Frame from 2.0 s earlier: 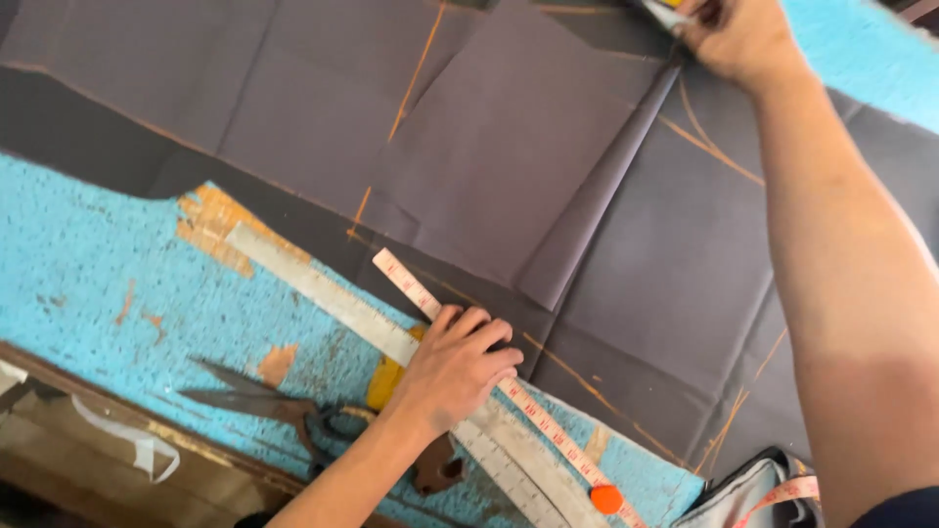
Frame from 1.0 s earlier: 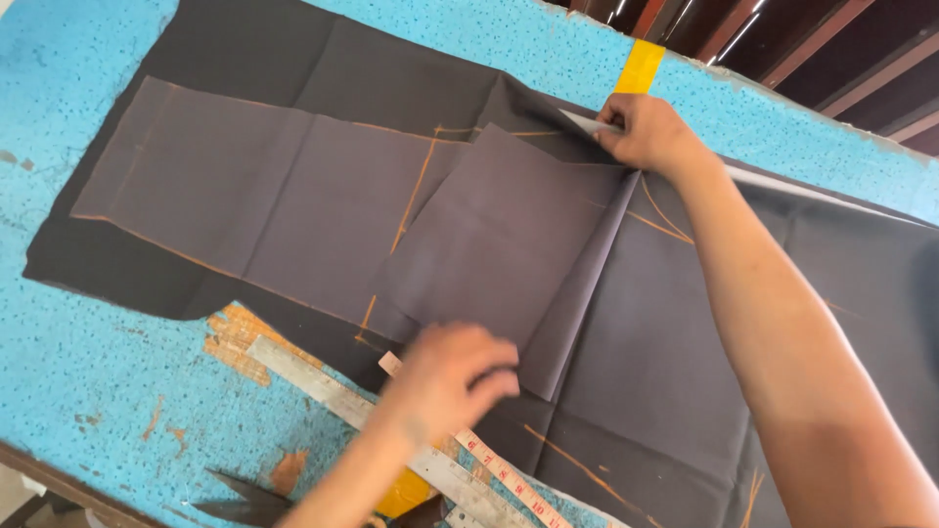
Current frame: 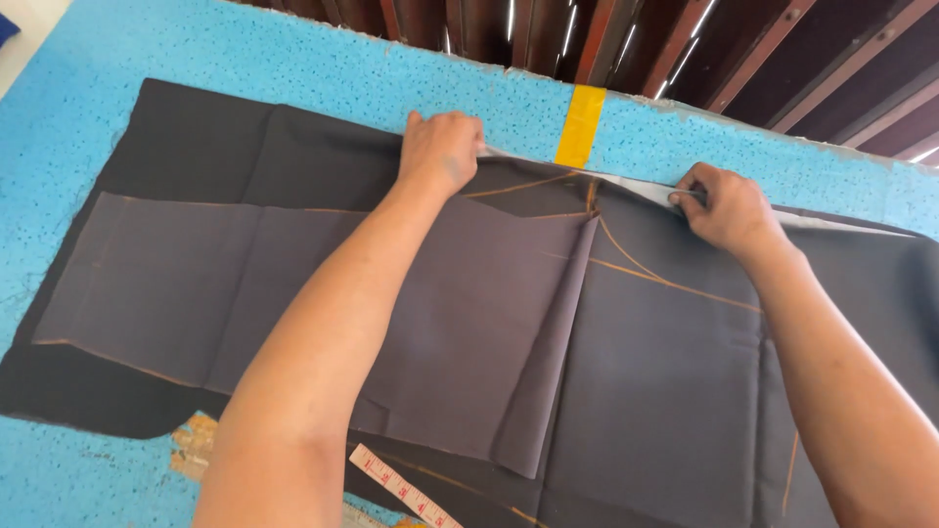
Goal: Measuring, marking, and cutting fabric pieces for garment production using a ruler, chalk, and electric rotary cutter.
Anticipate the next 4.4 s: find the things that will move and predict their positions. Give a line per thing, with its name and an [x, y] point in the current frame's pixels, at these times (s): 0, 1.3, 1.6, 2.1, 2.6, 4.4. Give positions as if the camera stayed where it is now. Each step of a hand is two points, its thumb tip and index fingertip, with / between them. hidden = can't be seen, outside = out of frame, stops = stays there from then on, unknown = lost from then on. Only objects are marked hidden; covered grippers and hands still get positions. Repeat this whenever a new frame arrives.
left hand: [477, 145]/[478, 160] [557, 182]/[553, 173] [559, 182]/[553, 177] [559, 180]/[560, 174] [562, 179]/[566, 171] [386, 334]/[355, 325]
right hand: [680, 198]/[684, 197] [595, 196]/[597, 177] [600, 193]/[603, 180] [595, 191]/[596, 180] [602, 197]/[596, 182] [830, 492]/[817, 447]

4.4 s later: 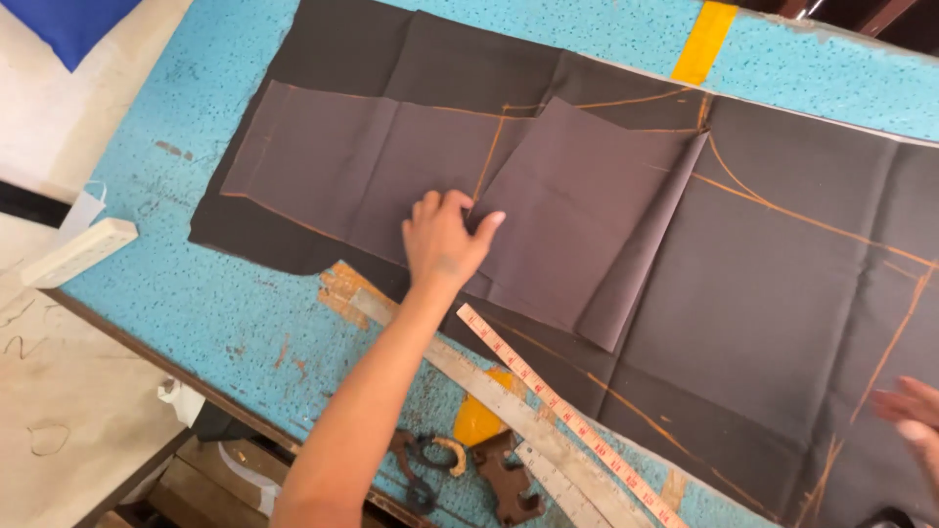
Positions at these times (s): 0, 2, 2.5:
pink measuring tape: [580, 425] [580, 425] outside
left hand: [497, 216]/[469, 208] [512, 497]/[522, 480] outside
right hand: [907, 422]/[903, 384] outside outside

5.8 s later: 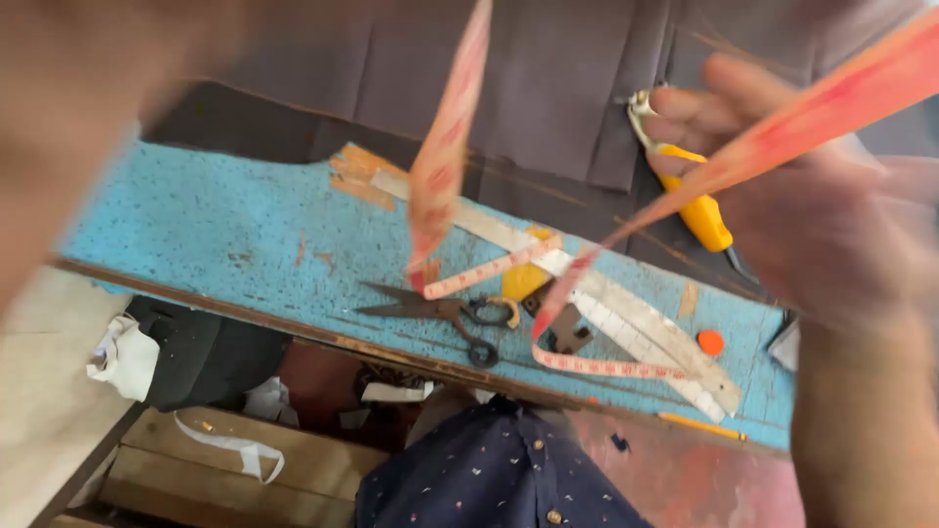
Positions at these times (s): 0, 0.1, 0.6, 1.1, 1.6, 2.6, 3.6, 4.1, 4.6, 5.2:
pink measuring tape: [587, 261] [504, 149] [549, 375] outside stops
black power cord with plug: [742, 270] [742, 270] [742, 270] outside outside outside [827, 456] [676, 379] outside [284, 435]
right hand: [779, 222]/[727, 93] outside/[848, 86] unknown

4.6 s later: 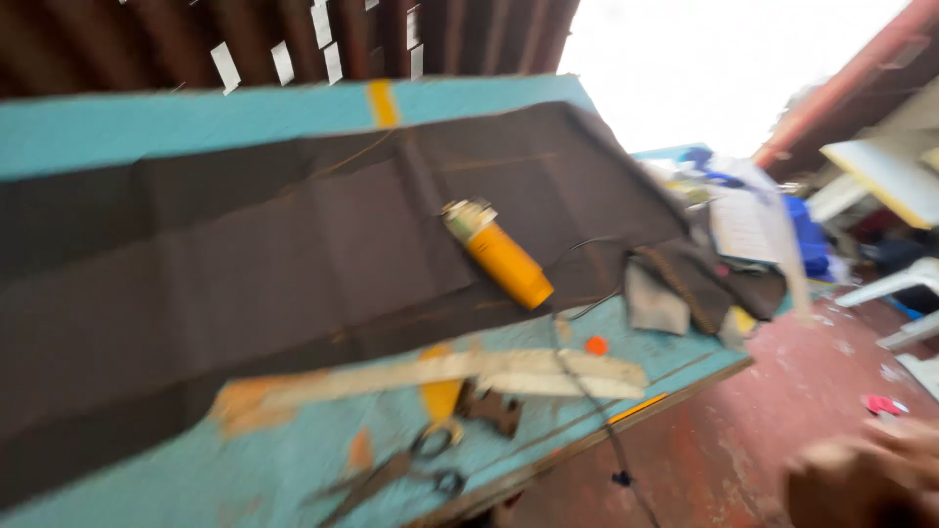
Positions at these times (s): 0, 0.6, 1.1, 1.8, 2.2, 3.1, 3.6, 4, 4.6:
yellow electric rotary cutter: [499, 258] hidden hidden hidden hidden hidden hidden hidden [511, 240]
black power cord with plug: [609, 433] [415, 514] outside outside [178, 518] [153, 477] [185, 473] [333, 464] [333, 464]
wooden drawer: hidden [485, 479] [453, 481] stops
left hand: outside/[421, 515] outside outside outside outside outside outside unknown
right hand: [782, 433]/[813, 511] [267, 502]/[269, 486] outside outside outside outside outside unknown

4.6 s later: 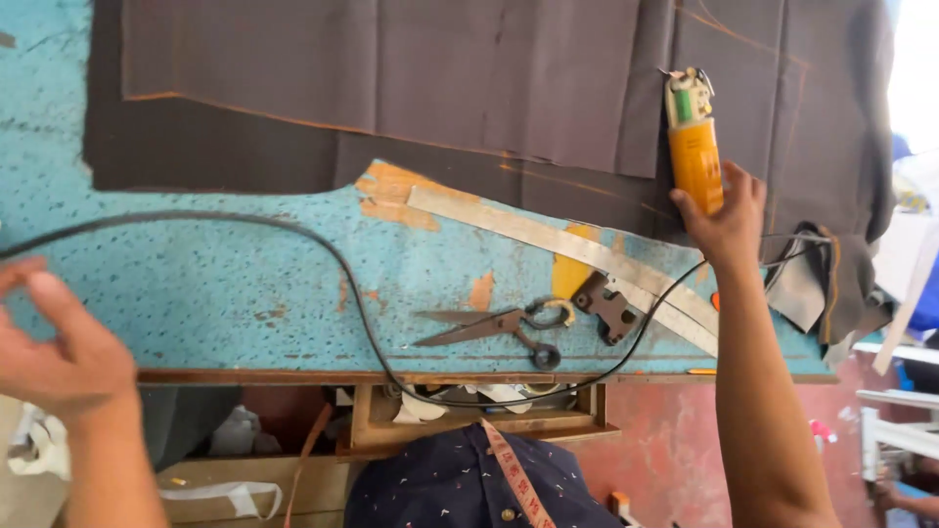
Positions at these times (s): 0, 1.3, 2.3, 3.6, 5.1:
yellow electric rotary cutter: [694, 151] outside [702, 302] [724, 275] [786, 297]
left hand: [67, 278]/[73, 267] [225, 237]/[214, 235] [741, 377]/[737, 317] [765, 298]/[758, 253] [736, 224]/[756, 229]
right hand: [676, 196]/[721, 168] outside [711, 329]/[754, 309] [742, 281]/[774, 269] [821, 310]/[832, 282]

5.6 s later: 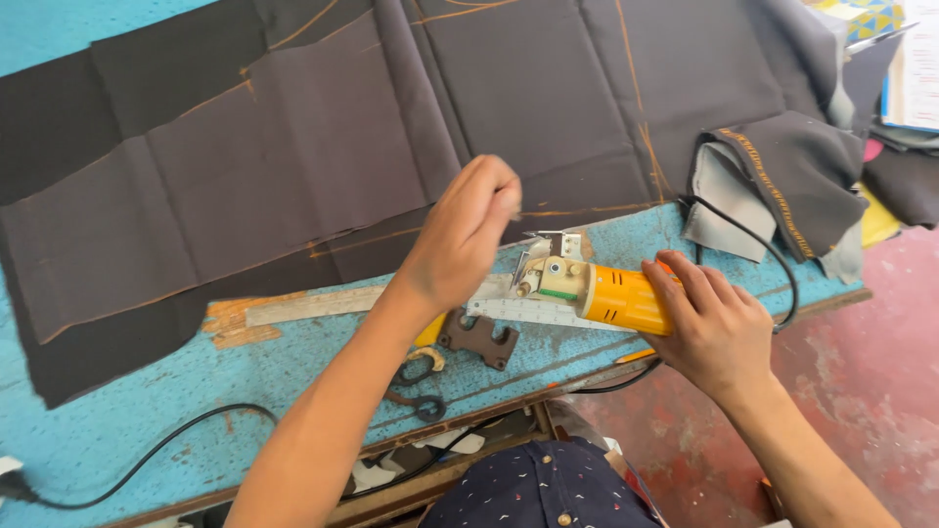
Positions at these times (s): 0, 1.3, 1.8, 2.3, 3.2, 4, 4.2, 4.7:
yellow electric rotary cutter: [613, 295] [735, 285] [734, 274] [735, 265] [727, 233] [713, 182] [711, 168] [701, 135]
left hand: [504, 189]/[499, 217] [641, 194]/[637, 193] [640, 197]/[638, 191] [643, 165]/[648, 132] [637, 147]/[637, 110] [636, 149]/[634, 108] [635, 149]/[631, 105] [635, 148]/[627, 103]
right hand: [658, 297]/[651, 265] [710, 310]/[725, 312] [708, 296]/[723, 299] [720, 286]/[725, 290] [713, 254]/[718, 260] [682, 203]/[699, 213] [681, 189]/[696, 200] [675, 155]/[690, 169]

